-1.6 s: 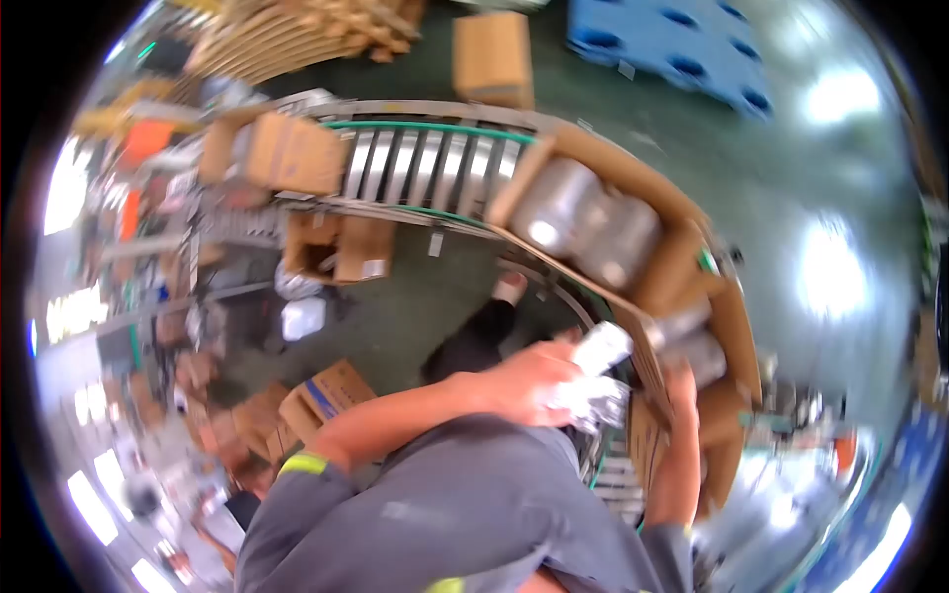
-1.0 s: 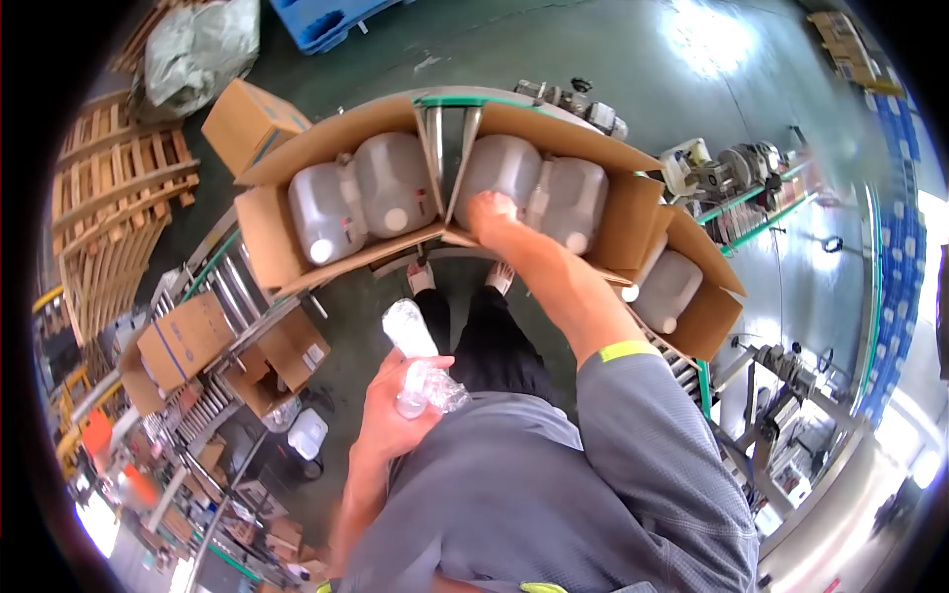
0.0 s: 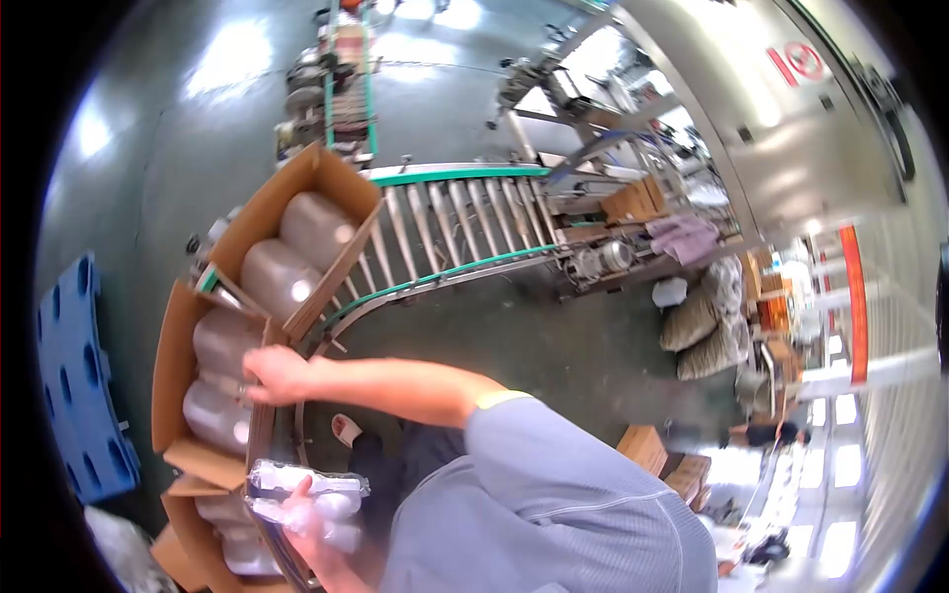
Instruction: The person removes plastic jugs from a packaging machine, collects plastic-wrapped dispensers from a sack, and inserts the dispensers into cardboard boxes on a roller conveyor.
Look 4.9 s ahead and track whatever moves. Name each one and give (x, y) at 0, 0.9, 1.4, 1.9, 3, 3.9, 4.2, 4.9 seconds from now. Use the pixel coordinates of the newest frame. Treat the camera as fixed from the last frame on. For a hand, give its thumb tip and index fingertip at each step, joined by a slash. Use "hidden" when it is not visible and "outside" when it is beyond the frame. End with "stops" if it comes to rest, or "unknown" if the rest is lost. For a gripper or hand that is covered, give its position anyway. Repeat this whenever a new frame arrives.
bundle of plastic-wrapped white dispensers: (308, 501) (368, 508) (269, 515) (276, 475) (428, 298) (568, 330) (685, 290) (662, 302)
single plastic-wrapped white dispenser: hidden (265, 268) (222, 356) (218, 346) (218, 346) hidden hidden hidden
open cardboard box with two jugs: (216, 382) (223, 442) (223, 442) (223, 442) (223, 442) hidden hidden hidden
open cardboard box with two jugs: (297, 246) (297, 246) (221, 320) (234, 311) (201, 344) hidden hidden hidden
left hand: (318, 516)/(306, 501) (380, 498)/(371, 492) (277, 510)/(271, 506) (288, 467)/(281, 463) (437, 314)/(451, 309) (571, 343)/(563, 342) (689, 298)/(680, 292) (667, 312)/(658, 311)
right hand: (253, 395)/(257, 378) (311, 274)/(287, 252) (264, 368)/(251, 347) (282, 290)/(267, 278) (565, 343)/(566, 348) (629, 420)/(626, 419) (658, 411)/(655, 409) (715, 354)/(712, 354)

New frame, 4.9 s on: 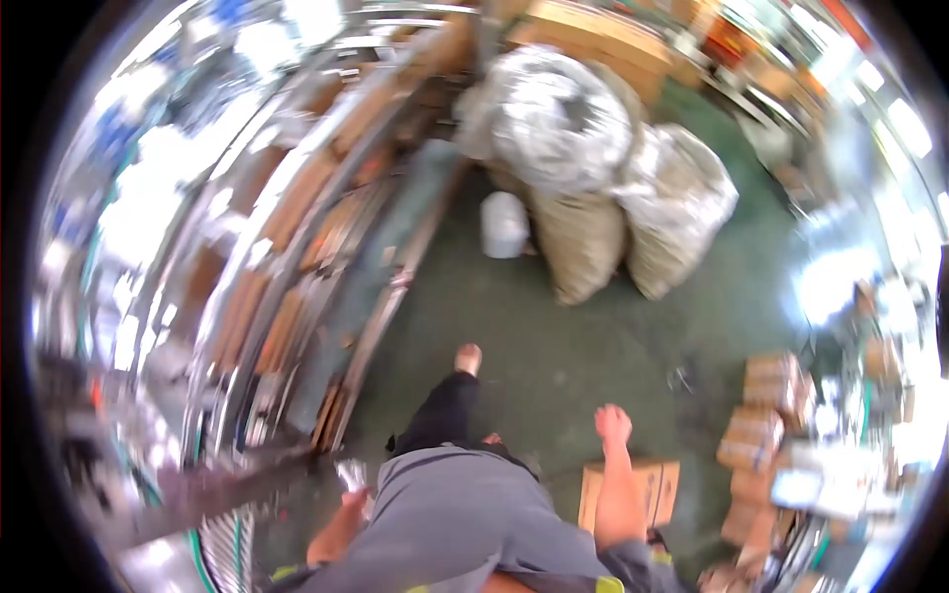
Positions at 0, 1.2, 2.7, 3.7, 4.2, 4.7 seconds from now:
bundle of plastic-wrapped white dispensers: (353, 480) (513, 221) (454, 197) (478, 129) (459, 177) (401, 245)
single plastic-wrapped white dispenser: hidden hidden hidden (528, 111) (470, 157) (399, 207)
left hand: (373, 489)/(363, 495) (534, 224)/(505, 230) (486, 221)/(451, 196) (500, 136)/(484, 135) (486, 168)/(469, 163) (420, 270)/(413, 237)
right hand: (608, 407)/(602, 408) (667, 199)/(674, 201) (508, 211)/(478, 205) (521, 132)/(501, 134) (483, 157)/(467, 177) (419, 219)/(410, 255)

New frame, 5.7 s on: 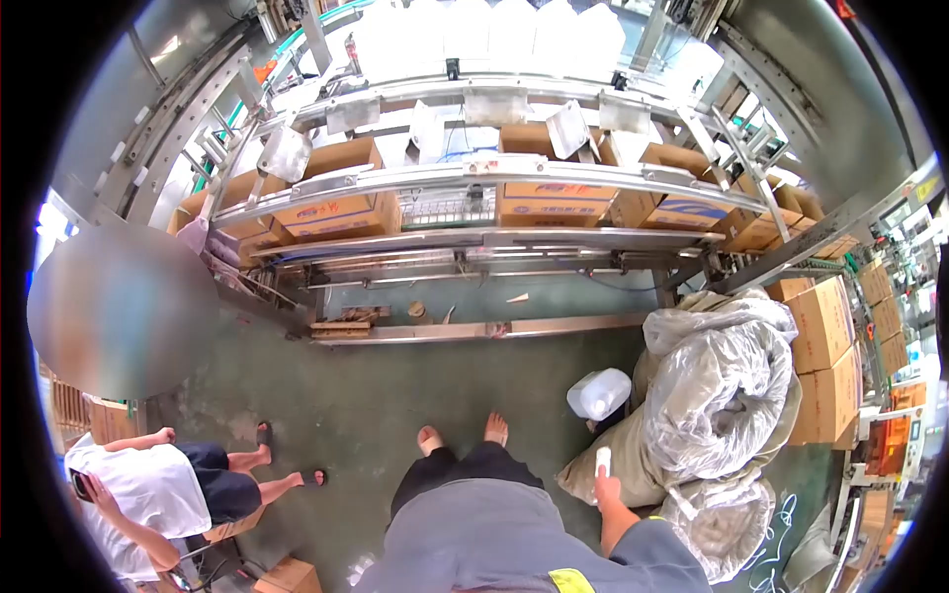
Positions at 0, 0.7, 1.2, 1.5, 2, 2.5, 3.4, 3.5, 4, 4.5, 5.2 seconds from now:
bundle of plastic-wrapped white dispensers: (360, 569) (303, 451) (316, 451) (316, 411) (308, 409) (323, 493) (286, 427) (280, 447) (272, 471) (267, 443) (302, 503)
single plastic-wrapped white dispenser: (602, 467) (489, 441) (521, 485) (507, 412) (341, 373) hidden hidden hidden hidden (553, 479) (456, 473)
open printed cardboard box: (555, 178) (555, 178) (555, 178) (555, 178) (555, 178) (404, 190) hidden hidden hidden hidden hidden
left hand: (381, 559)/(375, 556) (330, 444)/(322, 434) (335, 437)/(334, 433) (323, 423)/(329, 407) (281, 433)/(310, 408) (343, 488)/(332, 489) (310, 441)/(300, 420) (302, 463)/(296, 442) (272, 516)/(278, 484) (281, 457)/(282, 448) (327, 528)/(314, 514)
right hand: (598, 464)/(598, 479) (484, 445)/(495, 455) (522, 488)/(522, 504) (509, 412)/(508, 419) (340, 399)/(335, 407) (441, 176)/(452, 175) (409, 390)/(415, 384) (390, 409)/(397, 407) (279, 440)/(282, 445) (540, 477)/(547, 484) (451, 477)/(465, 482)

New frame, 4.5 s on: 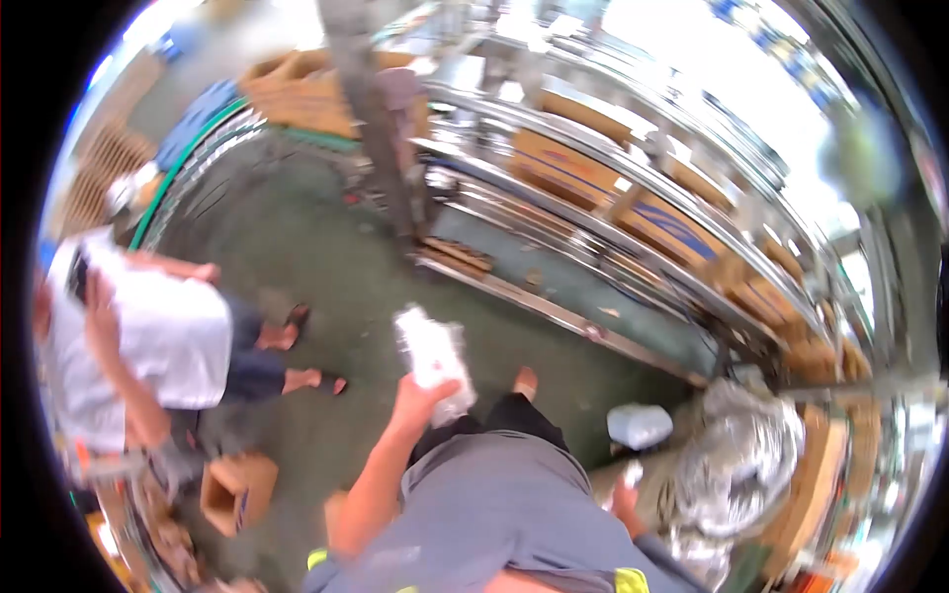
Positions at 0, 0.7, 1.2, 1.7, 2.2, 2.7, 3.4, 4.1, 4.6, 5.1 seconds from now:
bundle of plastic-wrapped white dispensers: (433, 360) (405, 435) (360, 574) (321, 592) (276, 564) (220, 509) (154, 346) (158, 227) (153, 164) (154, 141)
single plastic-wrapped white dispenser: (626, 480) (540, 486) (547, 545) (372, 588) (285, 508) (213, 372) (183, 230) (176, 91) (167, 102) (158, 113)
left hand: (455, 385)/(450, 373) (433, 474)/(406, 450) (389, 574)/(374, 572) (311, 562)/(314, 559) (279, 557)/(280, 557) (225, 506)/(229, 509) (159, 337)/(162, 349) (164, 213)/(165, 225) (156, 154)/(155, 166) (160, 134)/(158, 140)
right hand: (618, 476)/(616, 484) (557, 451)/(561, 459) (549, 506)/(553, 507) (414, 539)/(431, 531) (351, 484)/(370, 484) (299, 466)/(311, 465) (244, 245)/(251, 238) (213, 81)/(214, 78) (205, 114)/(209, 114) (214, 103)/(217, 104)

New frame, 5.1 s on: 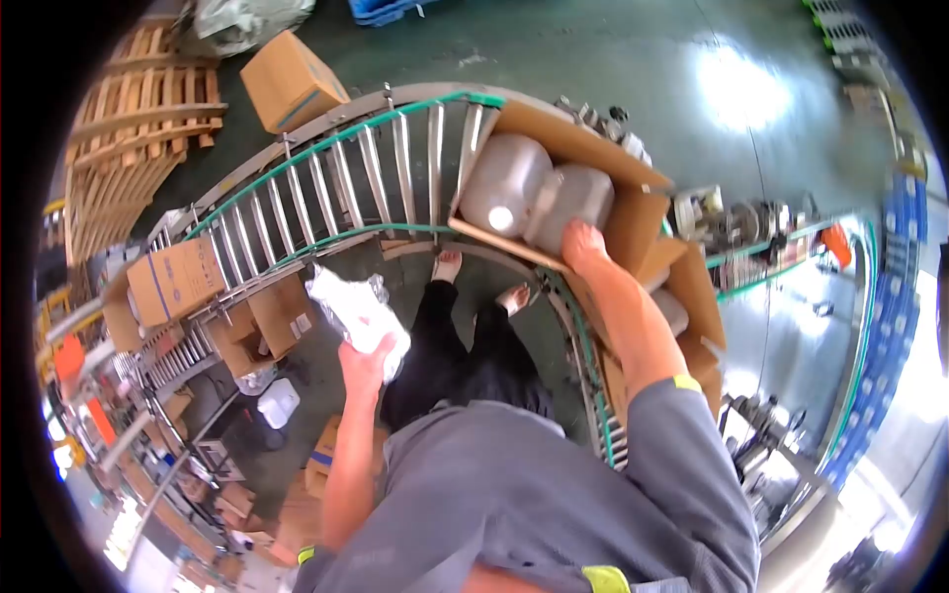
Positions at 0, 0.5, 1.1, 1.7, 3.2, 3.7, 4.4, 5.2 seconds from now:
bundle of plastic-wrapped white dispensers: (357, 316) (538, 316) (516, 341) (532, 359) (387, 379) (408, 310) (450, 299) (585, 393)
single plastic-wrapped white dispenser: hidden (654, 300) hidden hidden (557, 208) (557, 208) hidden hidden
open cardboard box with two jugs: hidden (702, 407) (702, 407) (702, 407) (661, 315) (655, 293) (642, 272) (642, 272)
left hand: (394, 334)/(377, 321) (545, 381)/(541, 354) (526, 415)/(515, 384) (549, 416)/(556, 391) (413, 391)/(396, 394) (430, 327)/(415, 329) (444, 326)/(435, 295) (563, 388)/(580, 381)
right hand: (570, 241)/(571, 240) (645, 305)/(656, 295) (592, 273)/(600, 270) (601, 310)/(587, 288) (639, 351)/(654, 340) (643, 330)/(650, 338) (563, 422)/(559, 419) (530, 478)/(525, 471)

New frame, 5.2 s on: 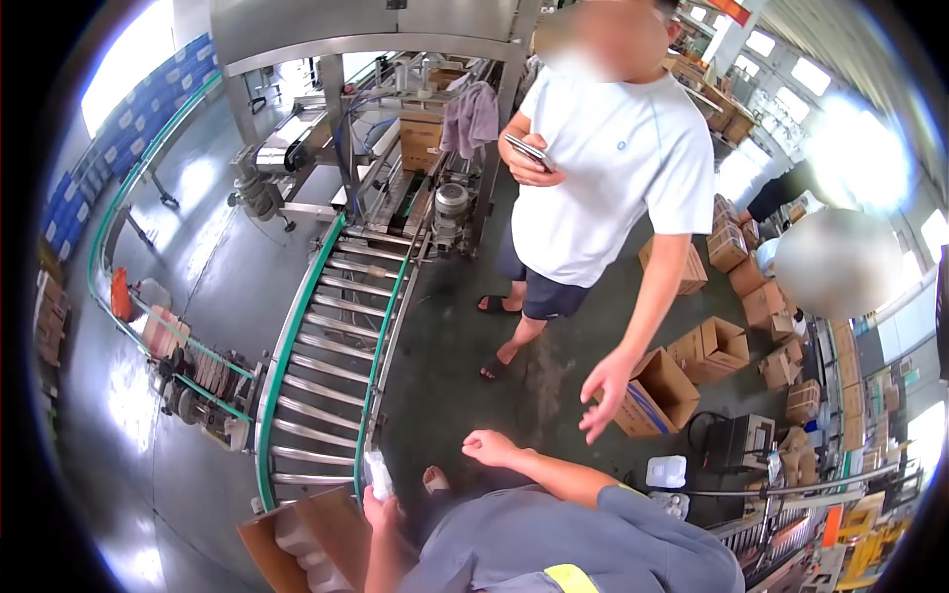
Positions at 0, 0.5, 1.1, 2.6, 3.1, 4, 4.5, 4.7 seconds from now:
bundle of plastic-wrapped white dispensers: (378, 474) (626, 390) (657, 403) (559, 135) (546, 112) (551, 107) stops
left hand: (395, 499)/(378, 488) (630, 427)/(618, 396) (522, 203)/(525, 214) (536, 114)/(531, 116) (594, 19)/(595, 9) (578, 46)/(576, 41) (574, 141)/(573, 147) (588, 163)/(591, 163)
right hand: (465, 450)/(468, 445) (622, 405)/(616, 399) (649, 408)/(652, 410) (560, 135)/(562, 138) (550, 112)/(547, 114) (548, 104)/(543, 104) (556, 105)/(552, 107) (558, 110)/(555, 112)

